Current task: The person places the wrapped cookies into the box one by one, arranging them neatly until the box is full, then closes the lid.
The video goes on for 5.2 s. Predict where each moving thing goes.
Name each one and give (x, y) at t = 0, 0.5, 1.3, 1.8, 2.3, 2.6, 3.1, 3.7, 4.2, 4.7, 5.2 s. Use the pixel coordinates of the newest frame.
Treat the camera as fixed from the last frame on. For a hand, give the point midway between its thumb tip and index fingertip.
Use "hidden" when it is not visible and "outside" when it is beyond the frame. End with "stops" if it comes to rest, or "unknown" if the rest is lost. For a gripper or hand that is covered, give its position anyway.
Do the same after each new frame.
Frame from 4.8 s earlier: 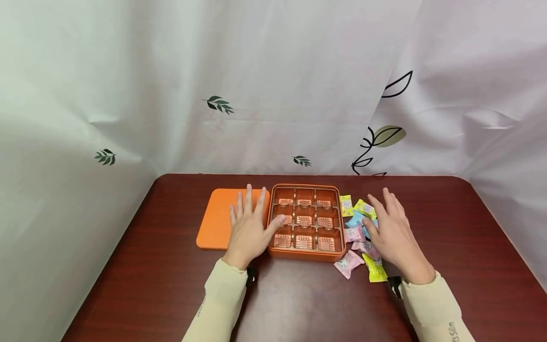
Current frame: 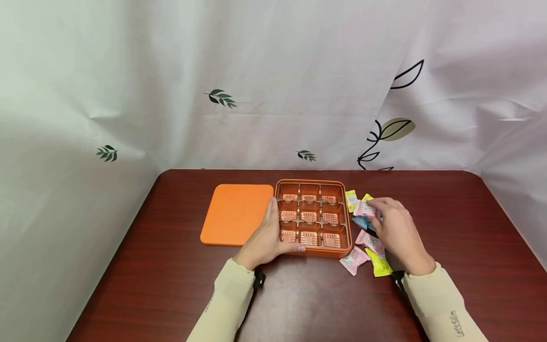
pink wrapped cookie: (365, 209) (362, 202) (353, 194) (345, 192) (339, 193) (336, 193) (332, 194) (330, 195) stops
right hand: (369, 211) (369, 205) (357, 195) (350, 193) (342, 193) (339, 192) (335, 194) (332, 194) (326, 197) (326, 197) (330, 200)

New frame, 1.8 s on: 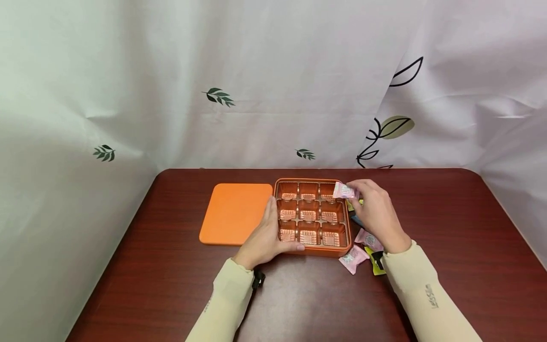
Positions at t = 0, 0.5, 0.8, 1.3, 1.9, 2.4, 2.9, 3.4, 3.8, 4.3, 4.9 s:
pink wrapped cookie: (344, 191) (338, 192) (335, 192) (331, 193) (329, 194) (327, 195) (327, 196) (327, 196) (327, 197) stops
right hand: (349, 192) (341, 192) (338, 191) (334, 193) (331, 193) (325, 196) (325, 196) (329, 199) (329, 197) (332, 196) (337, 196)

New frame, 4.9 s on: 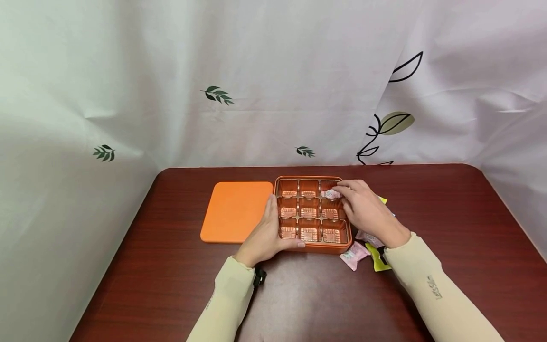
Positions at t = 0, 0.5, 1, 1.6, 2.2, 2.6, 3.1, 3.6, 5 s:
right hand: (337, 193) (345, 197) (352, 201) (355, 209) (364, 220) (367, 226) (370, 236) stops

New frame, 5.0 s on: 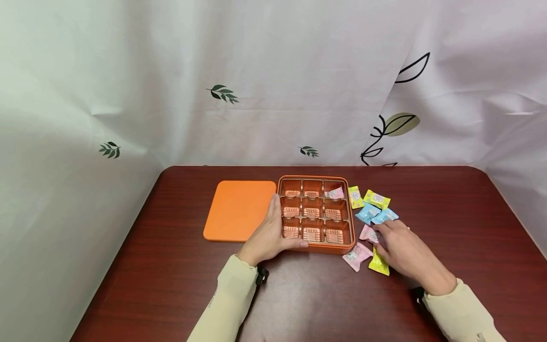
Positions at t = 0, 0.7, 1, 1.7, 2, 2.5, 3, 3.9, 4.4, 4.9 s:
pink wrapped cookie: (370, 235) (370, 231) (371, 227) (371, 220) (368, 215) (366, 212) (360, 206) (349, 201) (341, 197) (336, 194)
right hand: (375, 240) (376, 235) (377, 233) (377, 225) (376, 220) (372, 215) (367, 211) (354, 203) (347, 200) (341, 196)

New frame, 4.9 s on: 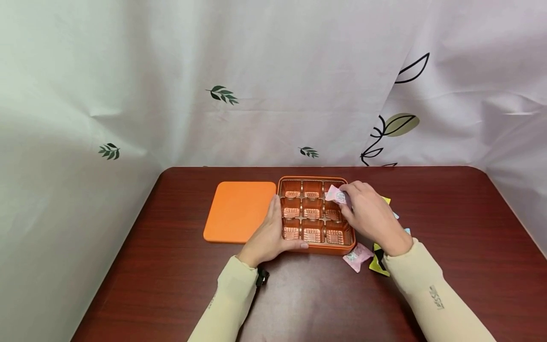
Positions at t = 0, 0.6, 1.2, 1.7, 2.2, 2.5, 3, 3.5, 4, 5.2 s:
pink wrapped cookie: (336, 195) (331, 191) (326, 188) (322, 188) (318, 189) (316, 189) (312, 190) (308, 191) stops
right hand: (341, 197) (336, 192) (330, 188) (324, 188) (322, 188) (319, 188) (314, 187) (309, 188) (305, 195) (307, 197)

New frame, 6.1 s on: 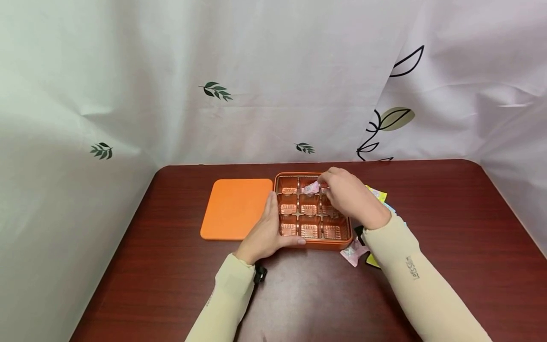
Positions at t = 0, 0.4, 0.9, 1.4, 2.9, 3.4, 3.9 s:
right hand: (319, 186) (329, 188) (347, 197) (357, 218) (357, 249) (358, 248) (355, 251)

